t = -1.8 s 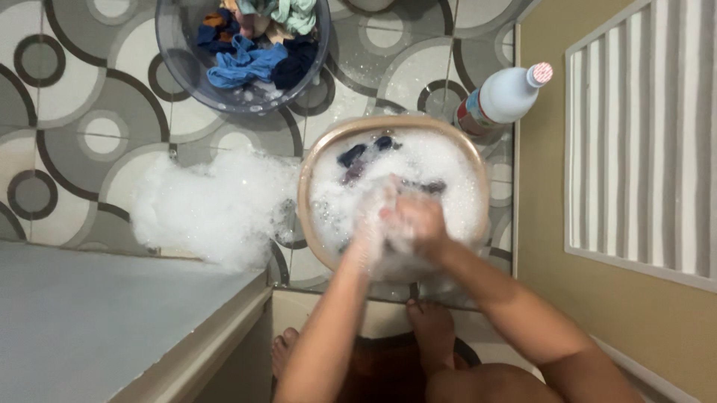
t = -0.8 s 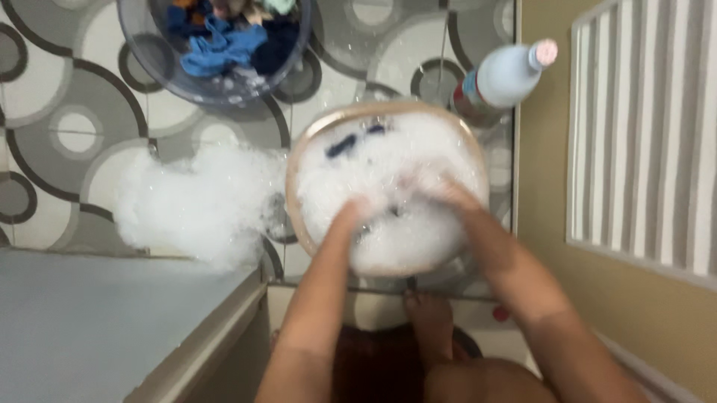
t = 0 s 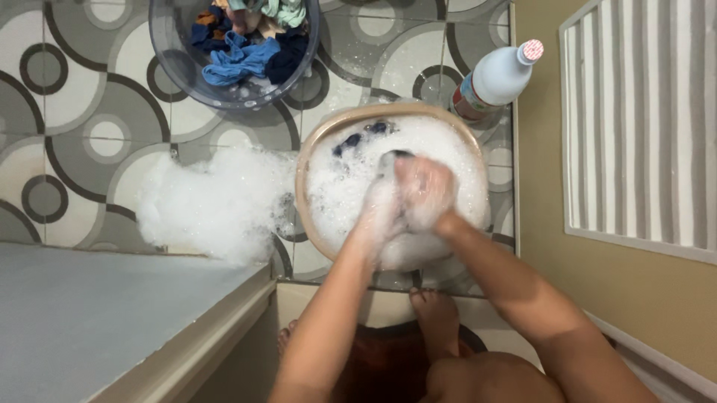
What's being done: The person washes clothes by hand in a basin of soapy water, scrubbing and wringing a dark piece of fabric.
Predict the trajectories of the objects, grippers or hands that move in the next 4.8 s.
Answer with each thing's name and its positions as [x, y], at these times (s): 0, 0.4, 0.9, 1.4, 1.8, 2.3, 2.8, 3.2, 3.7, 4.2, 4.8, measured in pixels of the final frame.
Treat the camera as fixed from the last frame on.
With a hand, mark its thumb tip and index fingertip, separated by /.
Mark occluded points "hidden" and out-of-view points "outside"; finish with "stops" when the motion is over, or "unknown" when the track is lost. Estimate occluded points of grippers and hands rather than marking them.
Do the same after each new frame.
dark brown garment: [395, 168] [396, 177] [399, 173] [419, 172] [401, 180] [403, 195] [420, 178] [396, 211] [403, 176] [403, 171] [397, 197]
left hand: [398, 158]/[419, 169] [367, 142]/[404, 153] [358, 152]/[376, 151] [393, 170]/[400, 173] [354, 169]/[349, 169] [400, 184]/[398, 192] [373, 159]/[381, 169] [386, 178]/[402, 165] [395, 193]/[390, 182] [355, 151]/[384, 153] [394, 156]/[412, 158]
right hand: [401, 171]/[394, 162] [435, 163]/[423, 154] [460, 143]/[443, 152] [380, 181]/[388, 194] [464, 130]/[459, 143] [417, 182]/[427, 190] [470, 129]/[439, 126] [385, 173]/[395, 159] [413, 133]/[418, 159] [431, 131]/[421, 133] [395, 169]/[402, 163]

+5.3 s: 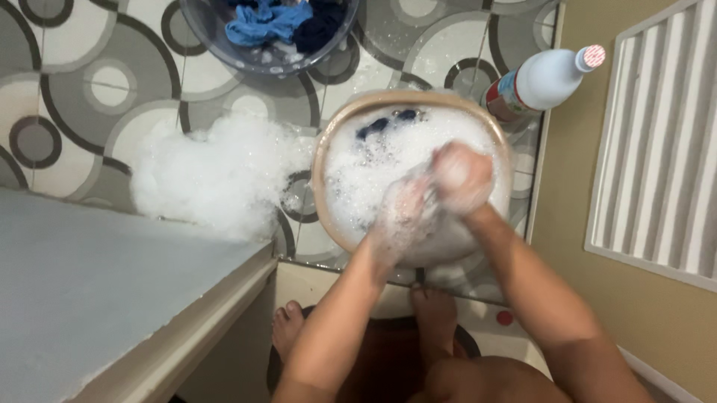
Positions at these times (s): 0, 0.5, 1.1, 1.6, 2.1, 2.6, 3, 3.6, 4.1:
dark brown garment: [428, 196] [447, 175] [444, 170] [441, 173] [449, 176] [432, 159] [436, 173] [448, 168] [440, 177]
left hand: [427, 172]/[442, 173] [426, 150]/[439, 154] [424, 158]/[433, 157] [433, 157]/[444, 160] [419, 160]/[435, 158] [428, 159]/[440, 164] [418, 146]/[444, 153] [388, 140]/[411, 147] [441, 181]/[447, 186]
right hand: [424, 172]/[433, 173] [462, 153]/[463, 144] [487, 121]/[475, 129] [471, 124]/[463, 125] [484, 161]/[460, 148] [429, 154]/[427, 150] [467, 138]/[497, 128] [531, 164]/[506, 140] [442, 158]/[438, 152]

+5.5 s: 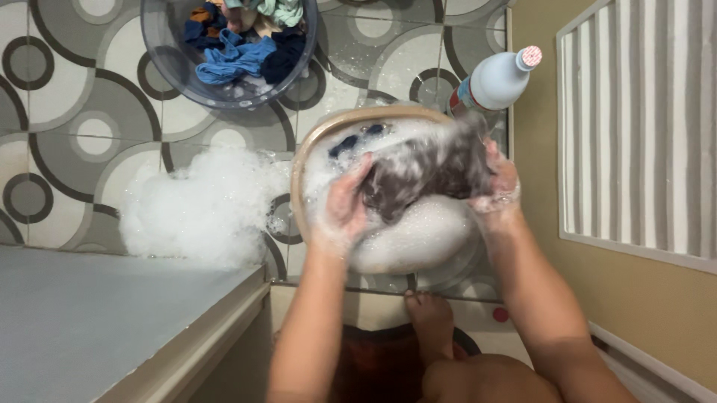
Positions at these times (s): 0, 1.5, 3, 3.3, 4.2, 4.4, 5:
dark brown garment: [426, 171] [405, 203] [423, 178] [429, 174] [422, 199] hidden hidden
left hand: [369, 159]/[380, 158] [407, 196]/[413, 183] [410, 190]/[397, 172] [405, 179]/[392, 167] [435, 193]/[424, 174] [431, 199]/[429, 182] [422, 204]/[429, 205]
right hand: [487, 149]/[457, 137] [409, 188]/[404, 172] [441, 143]/[430, 148] [481, 139]/[464, 128] [430, 180]/[418, 168] [410, 221]/[396, 208] [367, 266]/[356, 268]

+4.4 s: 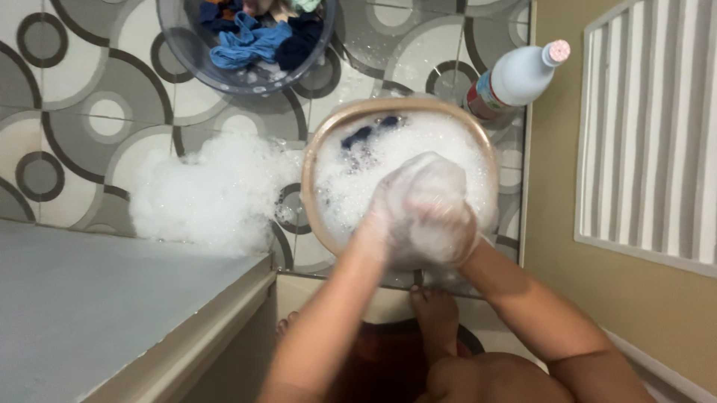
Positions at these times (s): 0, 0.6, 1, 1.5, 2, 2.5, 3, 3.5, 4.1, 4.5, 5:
dark brown garment: hidden hidden hidden [234, 29] [245, 42] stops
navy blue garment: [361, 135] [361, 135] [361, 135] [353, 139] [386, 147] [415, 179] [427, 165] [410, 142] [407, 189] [412, 195] [416, 197]
left hand: [443, 189]/[442, 171] [432, 195]/[439, 196] [423, 176]/[423, 182] [217, 14]/[206, 17] [387, 167]/[386, 148] [400, 150]/[410, 151] [372, 176]/[378, 163] [416, 157]/[416, 151] [374, 157]/[378, 111] [382, 202]/[400, 183] [355, 179]/[365, 180]
right hand: [419, 211]/[405, 197] [373, 255]/[361, 256] [366, 255]/[369, 253] [364, 151]/[355, 124] [423, 146]/[413, 135] [441, 150]/[434, 146] [485, 125]/[480, 121] [430, 181]/[436, 154] [436, 184]/[425, 181] [449, 179]/[443, 180] [511, 159]/[490, 161]

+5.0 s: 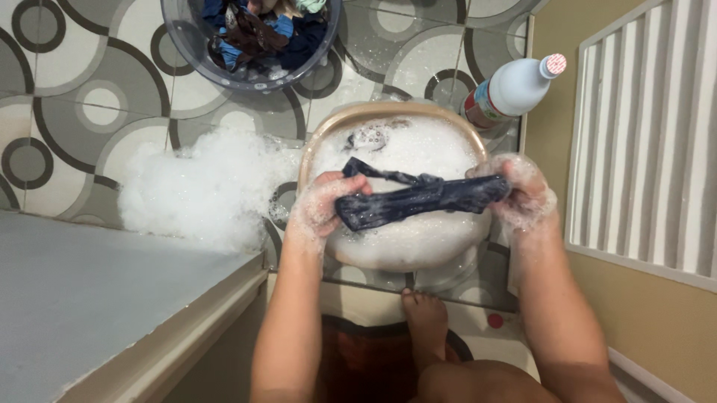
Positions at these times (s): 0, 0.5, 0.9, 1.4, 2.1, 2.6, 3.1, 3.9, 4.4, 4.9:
navy blue garment: [419, 199] [396, 202] [417, 182] [406, 189] [414, 175] [421, 181] [409, 174] [411, 202] [412, 188] [408, 201]
left hand: [359, 179]/[367, 181] [390, 181]/[410, 181] [384, 176]/[385, 185] [332, 150]/[362, 152] [405, 179]/[413, 195] [361, 160]/[388, 171] [403, 173]/[415, 177] [405, 181]/[404, 192] [387, 153]/[408, 161] [401, 169]/[408, 184]
right hand: [512, 166]/[492, 168] [412, 200]/[414, 200] [456, 141]/[450, 136] [474, 173]/[463, 176] [405, 186]/[403, 178] [511, 150]/[486, 147] [395, 193]/[398, 179] [439, 202]/[436, 194] [438, 163]/[432, 156] [409, 160]/[423, 155]

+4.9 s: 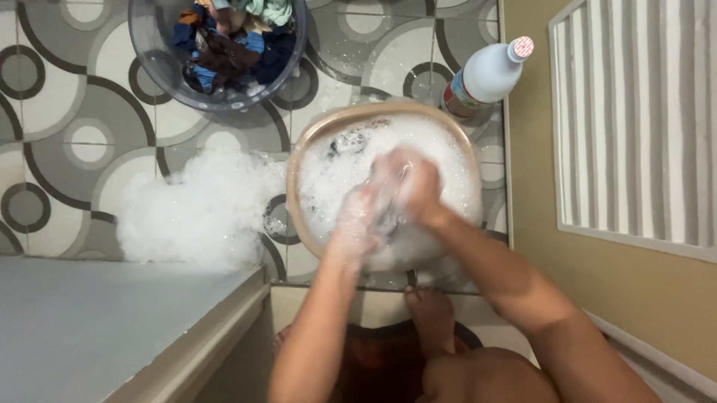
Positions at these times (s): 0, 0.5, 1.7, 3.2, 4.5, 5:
navy blue garment: [388, 201] [386, 225] [403, 189] [385, 158] [435, 150] [402, 185]
left hand: [378, 171]/[386, 184] [384, 184]/[396, 179] [408, 182]/[414, 188] [384, 131]/[394, 128] [378, 133]/[395, 136] [428, 173]/[428, 168]
right hand: [383, 160]/[398, 154] [382, 155]/[389, 166] [388, 174]/[397, 148] [376, 133]/[389, 134] [508, 137]/[472, 119] [414, 154]/[412, 160]

